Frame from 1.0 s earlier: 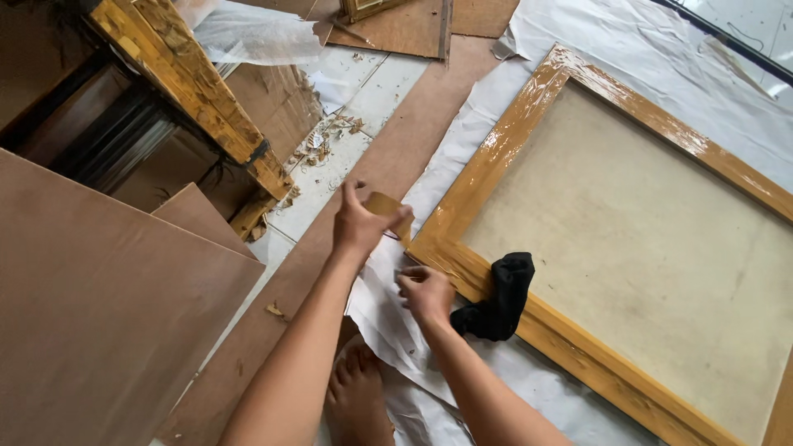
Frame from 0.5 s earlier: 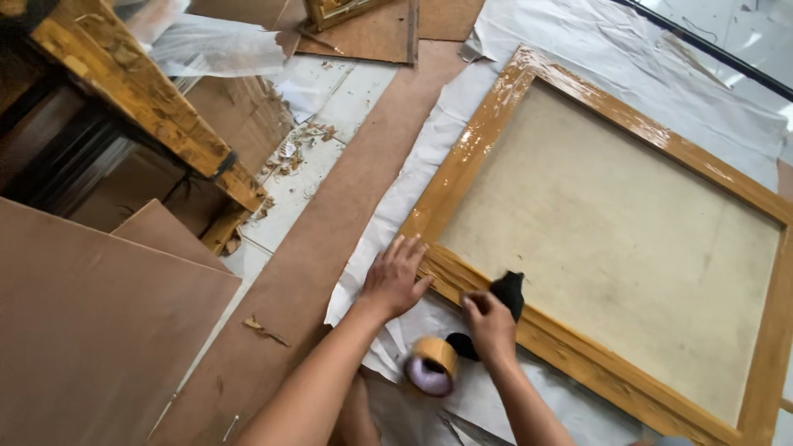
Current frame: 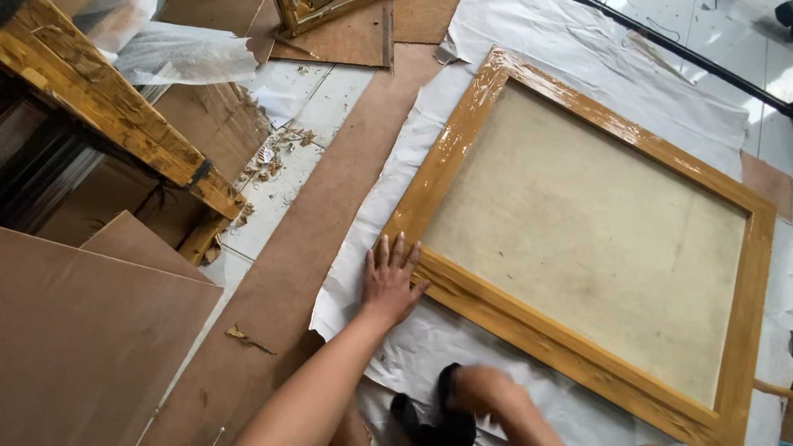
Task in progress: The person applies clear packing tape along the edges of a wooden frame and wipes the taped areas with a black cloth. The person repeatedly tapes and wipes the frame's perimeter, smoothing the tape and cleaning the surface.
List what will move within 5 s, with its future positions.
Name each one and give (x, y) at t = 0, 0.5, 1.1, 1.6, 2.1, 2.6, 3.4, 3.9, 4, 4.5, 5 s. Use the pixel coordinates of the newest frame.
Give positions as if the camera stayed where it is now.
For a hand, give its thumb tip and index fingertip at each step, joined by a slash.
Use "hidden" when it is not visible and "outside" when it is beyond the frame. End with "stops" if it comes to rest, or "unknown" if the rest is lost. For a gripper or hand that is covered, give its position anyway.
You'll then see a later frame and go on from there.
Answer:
black cloth: (444, 419) (444, 412) (444, 412) (444, 412) (444, 412) (444, 412) (439, 431) (534, 356) (574, 382) (613, 401) (627, 406)
small metal cutter blade: (440, 268) (431, 242) (416, 242) (589, 290) (699, 426) (710, 421) outside outside stops
left hand: (428, 283)/(417, 243) (413, 286)/(405, 244) (412, 289)/(405, 246) (460, 338)/(455, 285) (581, 416)/(627, 382) (578, 417)/(626, 381) (497, 419)/(504, 409) (593, 346)/(577, 335) (563, 356)/(550, 347) (464, 366)/(476, 302) (464, 386)/(471, 306)
right hand: (469, 414)/(466, 423) (427, 243)/(428, 240) (416, 244)/(420, 240) (604, 304)/(606, 299) (738, 442)/(744, 437) (752, 432)/(751, 430) outside (609, 360)/(602, 348) (653, 368)/(657, 378) (645, 396)/(636, 377) (648, 395)/(645, 385)

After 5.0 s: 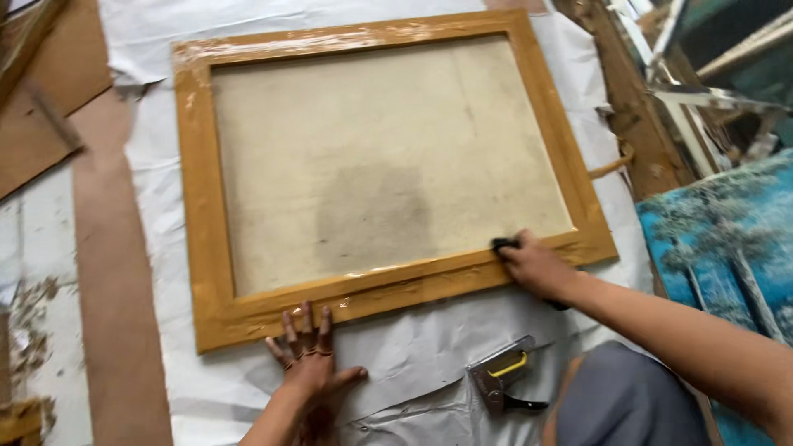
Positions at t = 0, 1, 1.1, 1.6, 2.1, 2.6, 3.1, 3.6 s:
black cloth: (520, 263) (331, 293) (309, 316) (507, 263) (345, 328) (536, 272) (590, 276) hidden
left hand: (368, 376)/(326, 306) (352, 379)/(318, 323) (353, 382)/(322, 326) (364, 375)/(325, 306) (365, 367)/(319, 308) (365, 373)/(321, 302) (368, 374)/(321, 305) (365, 374)/(320, 311)
right hand: (506, 259)/(503, 250) (268, 299)/(273, 299) (255, 309)/(260, 308) (502, 255)/(499, 248) (293, 294)/(298, 293) (534, 251)/(535, 244) (595, 239)/(594, 237) (538, 312)/(534, 314)

